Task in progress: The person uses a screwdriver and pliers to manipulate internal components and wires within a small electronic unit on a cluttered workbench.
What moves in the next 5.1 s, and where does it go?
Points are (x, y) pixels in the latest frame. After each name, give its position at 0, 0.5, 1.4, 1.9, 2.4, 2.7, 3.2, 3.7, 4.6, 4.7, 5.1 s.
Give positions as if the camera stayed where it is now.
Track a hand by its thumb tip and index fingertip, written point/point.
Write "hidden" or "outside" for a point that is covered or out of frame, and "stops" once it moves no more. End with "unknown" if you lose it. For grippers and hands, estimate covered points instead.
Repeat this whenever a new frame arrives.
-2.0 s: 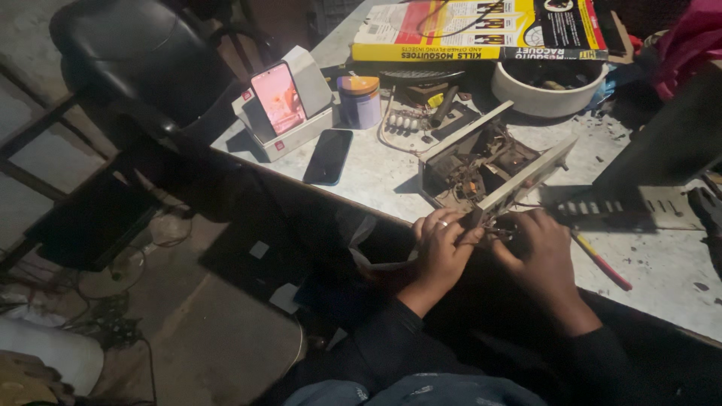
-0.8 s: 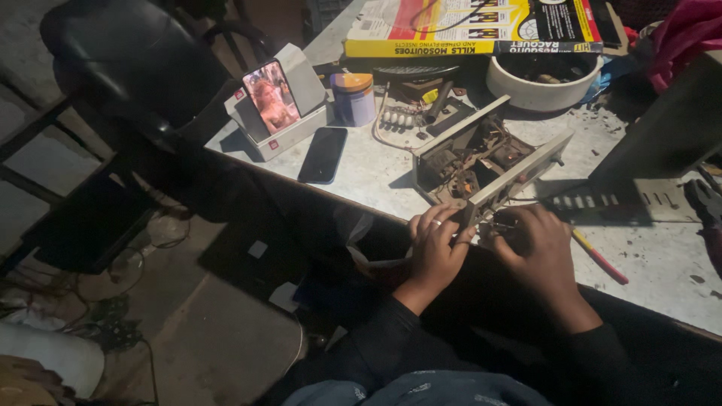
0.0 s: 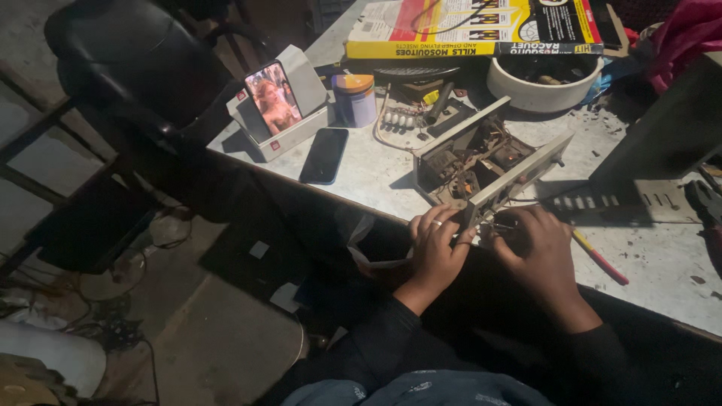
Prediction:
left hand: (473, 230)/(463, 222) (472, 231)/(462, 225) (473, 230)/(463, 223) (473, 230)/(464, 223) (474, 230)/(462, 225) (473, 230)/(462, 227) (472, 229)/(462, 223) (469, 228)/(453, 209) (480, 249)/(474, 221) (480, 250)/(473, 220) (468, 222)/(453, 202)

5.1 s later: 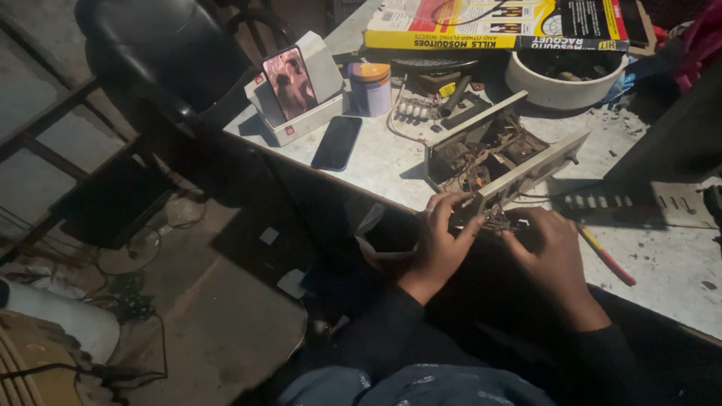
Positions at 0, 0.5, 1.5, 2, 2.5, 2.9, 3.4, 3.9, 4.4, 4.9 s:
green-handled screwdriver: (519, 223) (511, 226) (510, 231) (556, 220) (573, 203) (552, 221) (586, 229) stops
small wired switch component: (496, 222) (487, 219) (485, 227) (489, 225) (486, 223) (492, 218) (499, 209) (510, 214) (510, 209) (504, 216)
left hand: (480, 217)/(466, 197) (470, 200)/(461, 177) (484, 233)/(480, 216) (485, 241)/(485, 222) (483, 242)/(475, 217) (493, 232)/(486, 214) (498, 214)/(491, 204) (509, 192)/(494, 155) (507, 193)/(498, 168) (507, 197)/(482, 146)
right hand: (504, 235)/(512, 217) (500, 239)/(508, 212) (514, 246)/(511, 219) (548, 240)/(557, 203) (556, 223)/(575, 190) (547, 241)/(542, 202) (505, 237)/(523, 192) (493, 224)/(514, 191) (497, 220)/(523, 194) (494, 226)/(518, 199)

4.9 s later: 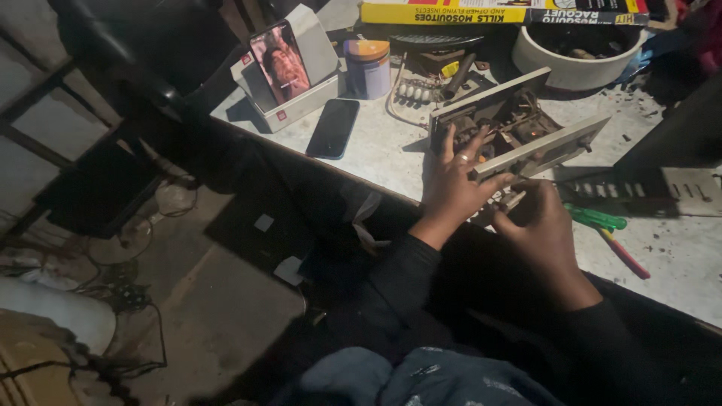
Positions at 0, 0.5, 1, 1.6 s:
left hand: (510, 182)/(485, 128) (512, 184)/(489, 133) (510, 204)/(494, 173) (504, 231)/(485, 190)
right hand: (496, 213)/(521, 185) (501, 211)/(531, 172) (533, 187)/(548, 173) (519, 206)/(518, 204)

